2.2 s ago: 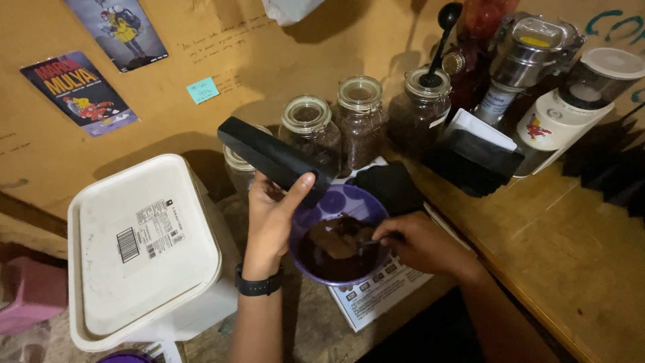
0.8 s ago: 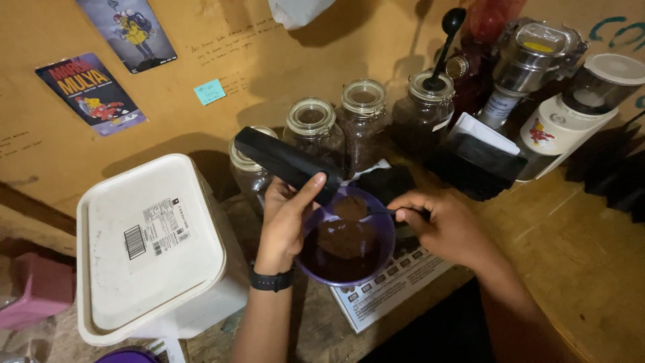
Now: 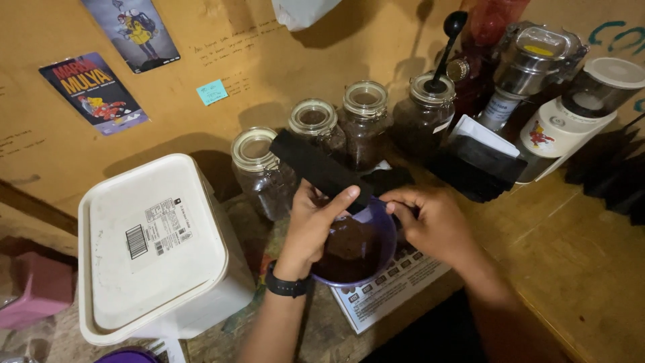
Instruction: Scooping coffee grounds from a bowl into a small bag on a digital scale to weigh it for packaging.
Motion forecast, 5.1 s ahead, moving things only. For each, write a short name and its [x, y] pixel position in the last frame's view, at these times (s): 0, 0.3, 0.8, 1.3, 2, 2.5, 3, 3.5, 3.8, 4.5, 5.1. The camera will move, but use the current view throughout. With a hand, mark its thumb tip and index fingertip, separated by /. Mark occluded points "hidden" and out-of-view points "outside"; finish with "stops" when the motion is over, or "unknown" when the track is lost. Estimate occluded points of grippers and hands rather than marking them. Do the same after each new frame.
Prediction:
small black pouch bag: [321, 170] [323, 177] [330, 181] [321, 182] [314, 180] stops
metal spoon: [380, 202] [373, 192] [375, 195] [386, 204] [375, 232] hidden hidden hidden hidden hidden hidden
left hand: [354, 188]/[335, 174] [341, 178]/[342, 177] [322, 173]/[349, 176] [315, 172]/[334, 172] [293, 169]/[321, 167] [291, 175]/[321, 179] [297, 175]/[330, 181] [293, 171]/[330, 175] stops
right hand: [391, 205]/[379, 202] [382, 198]/[368, 196] [391, 211]/[379, 197] [421, 225]/[414, 214] [396, 241]/[389, 241] [359, 230]/[365, 240] [353, 228]/[364, 236] [342, 237]/[341, 242] [355, 226]/[362, 234] [356, 222]/[365, 227] [361, 256]/[357, 247]

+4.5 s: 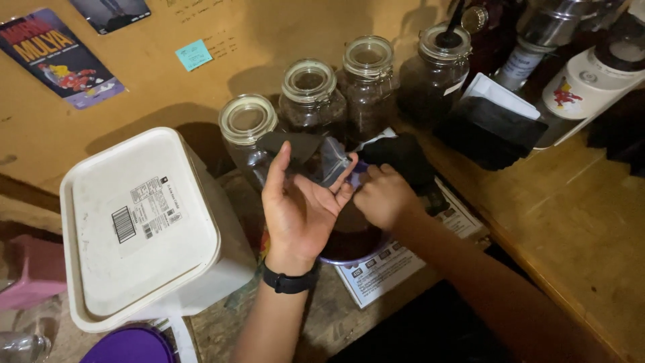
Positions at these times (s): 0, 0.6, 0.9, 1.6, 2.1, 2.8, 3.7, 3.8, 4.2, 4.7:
small black pouch bag: [307, 156] [309, 157] [309, 157] [306, 155] [306, 154] [300, 154] [294, 154] [293, 154] [274, 160] [265, 159]
metal spoon: hidden hidden hidden [342, 228] [340, 226] [336, 226] [349, 233] [352, 233] [372, 218] [376, 182]
left hand: [286, 142]/[325, 145] [286, 144]/[326, 146] [285, 143]/[325, 146] [286, 142]/[321, 143] [285, 142]/[321, 145] [281, 142]/[318, 143] [275, 142]/[311, 142] [276, 142]/[309, 140] [280, 149]/[297, 150] [282, 148]/[290, 146]
right hand: [360, 197]/[369, 201] [366, 232]/[361, 223] [369, 215]/[365, 214] [351, 230]/[351, 234] [346, 236]/[348, 239] [345, 226]/[341, 227] [352, 233]/[346, 236] [358, 228]/[349, 232] [387, 215]/[377, 217] [412, 171]/[399, 173]

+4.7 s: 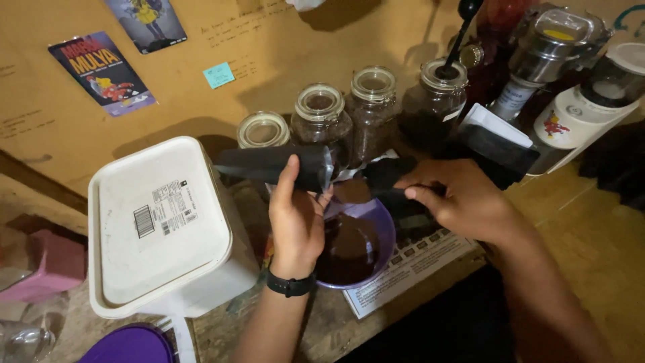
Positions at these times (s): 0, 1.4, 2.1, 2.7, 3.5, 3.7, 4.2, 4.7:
metal spoon: [375, 192] [369, 185] [372, 229] [358, 213] [340, 218] [338, 222] [351, 217] [351, 228]
left hand: [293, 156]/[299, 156] [275, 155]/[295, 156] [270, 154]/[292, 151] [275, 152]/[295, 149] stops
right hand: [408, 183]/[396, 184] [401, 200]/[391, 194] [376, 226]/[386, 238] [368, 207]/[373, 213] [344, 211]/[342, 215] [347, 223]/[340, 227] [365, 208]/[366, 210] [368, 236]/[359, 236]

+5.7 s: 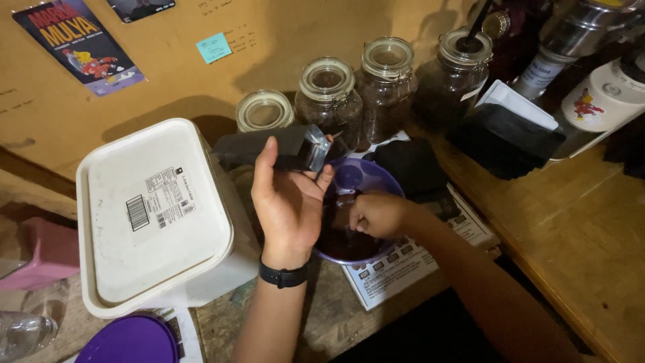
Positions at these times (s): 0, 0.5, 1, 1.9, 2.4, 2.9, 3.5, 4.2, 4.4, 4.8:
small black pouch bag: [274, 147] [270, 147] [272, 151] [297, 154] [307, 159] [304, 158] [307, 157] [355, 177] [324, 173] [301, 184]
metal spoon: [353, 228] [356, 221] [380, 194] [383, 163] [370, 164] [417, 182] [366, 226] [360, 229] [358, 230] [355, 231]
left hand: [272, 136]/[290, 141] [268, 136]/[288, 135] [282, 137]/[295, 140] [323, 148]/[319, 147] [313, 148]/[334, 153] [297, 149]/[318, 138] [301, 149]/[322, 137] [325, 159]/[369, 161] [302, 158]/[342, 158] [282, 169]/[306, 169]
right hand: [356, 230]/[351, 232] [361, 221]/[359, 222] [404, 185]/[392, 187] [410, 155]/[395, 162] [398, 177]/[372, 164] [443, 194]/[439, 189] [372, 232]/[375, 212] [390, 243]/[374, 233] [376, 237]/[381, 234] [361, 228]/[368, 226]

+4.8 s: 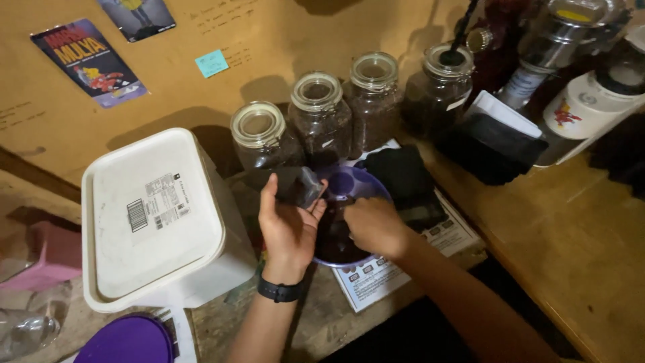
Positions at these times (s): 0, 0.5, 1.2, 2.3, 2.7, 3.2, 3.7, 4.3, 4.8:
metal spoon: [346, 234] [343, 211] [333, 214] [347, 229] [351, 229] [343, 216] [351, 239] [365, 215] [372, 185]
left hand: [272, 173]/[296, 174] [270, 173]/[288, 175] [271, 170]/[291, 174] [272, 169]/[292, 175] [274, 168]/[293, 174] [273, 169]/[293, 175] [274, 169]/[294, 174] [289, 170]/[301, 175] [311, 179]/[317, 180]
right hand: [351, 231]/[358, 229] [356, 200]/[361, 209] [348, 214]/[342, 209] [355, 213]/[361, 226] [357, 218]/[368, 230] [355, 213]/[351, 215] [359, 237]/[351, 238] [376, 212]/[366, 214] [394, 179]/[383, 180]

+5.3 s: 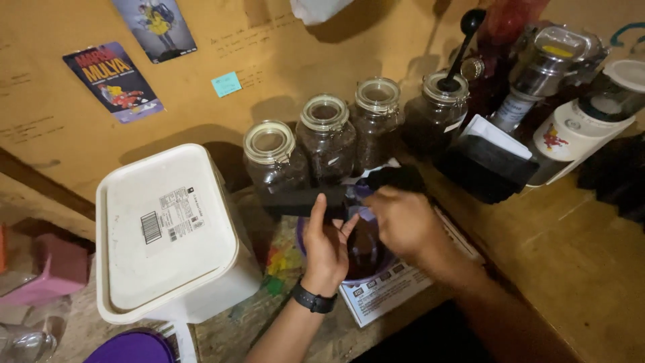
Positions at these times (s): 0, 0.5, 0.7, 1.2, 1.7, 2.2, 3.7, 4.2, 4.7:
small black pouch bag: [306, 201] [321, 210] [303, 222] [288, 245] [344, 238] [355, 214] [371, 212] [378, 208] [410, 183]
metal spoon: [359, 203] [380, 217] [394, 225] [357, 240] hidden hidden hidden hidden hidden
left hand: [325, 202]/[329, 202] [304, 205]/[324, 200] [283, 217]/[306, 211] [258, 241]/[304, 234] [313, 226]/[351, 221] [311, 219]/[368, 230] [441, 257]/[425, 265] [447, 256]/[434, 242] [385, 197]/[358, 159]
right hand: [371, 211]/[368, 212] [401, 231]/[396, 223] [422, 236]/[411, 228] [379, 254]/[362, 246] [387, 253]/[374, 236] [396, 218]/[394, 217] [385, 206]/[381, 211] [392, 201]/[387, 206] [439, 177]/[442, 179]

